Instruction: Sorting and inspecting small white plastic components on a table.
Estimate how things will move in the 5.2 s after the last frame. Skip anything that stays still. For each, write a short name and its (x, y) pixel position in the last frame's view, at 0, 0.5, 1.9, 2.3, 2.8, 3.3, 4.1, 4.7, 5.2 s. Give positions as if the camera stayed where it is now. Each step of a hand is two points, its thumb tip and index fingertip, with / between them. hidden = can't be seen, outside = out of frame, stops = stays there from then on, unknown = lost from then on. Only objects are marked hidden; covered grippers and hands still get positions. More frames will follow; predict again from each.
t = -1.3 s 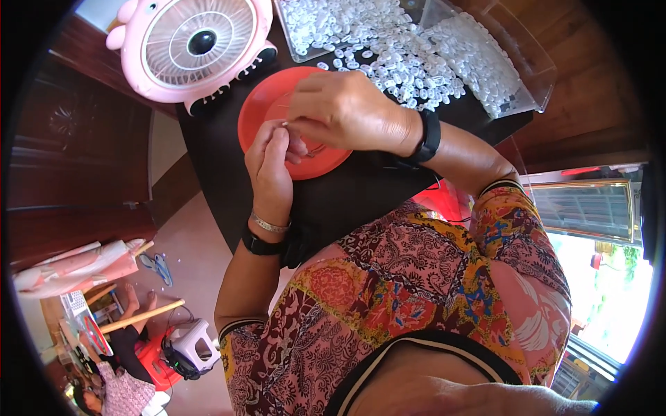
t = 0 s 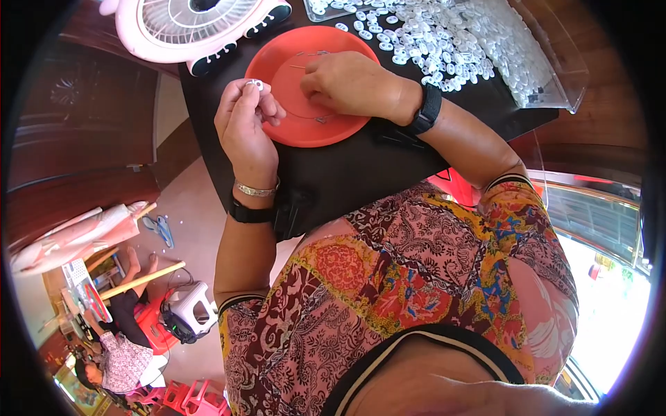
white plastic piece with loops: (256, 85) (271, 85) (252, 85) (258, 81) (289, 89) (300, 93) (310, 102) (300, 92) (298, 91)
white oval plastic piece: hidden hidden hidden hidden hidden hidden hidden (364, 32) (327, 49)
left hand: (250, 86)/(267, 88) (264, 85)/(280, 90) (240, 86)/(255, 85) (251, 84)/(267, 85) (289, 90)/(297, 100) (297, 96)/(301, 108) (307, 102)/(305, 117) (297, 95)/(303, 105) (293, 95)/(302, 103)
right hand: (318, 97)/(317, 92) (319, 70)/(322, 65) (332, 59)/(334, 57) (326, 57)/(331, 53) (307, 69)/(308, 74) (308, 77)/(310, 82) (313, 94)/(326, 90) (368, 33)/(372, 29) (333, 43)/(321, 41)

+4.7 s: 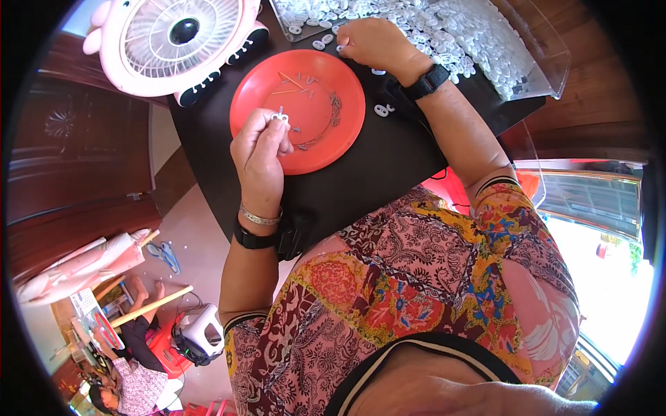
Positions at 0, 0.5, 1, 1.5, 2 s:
white oval plastic piece: (341, 47) (302, 71) (287, 102) (288, 105) (282, 113)
right hand: (344, 47)/(348, 42) (308, 65)/(296, 64) (289, 97)/(282, 95) (291, 102)/(283, 100) (287, 112)/(280, 108)

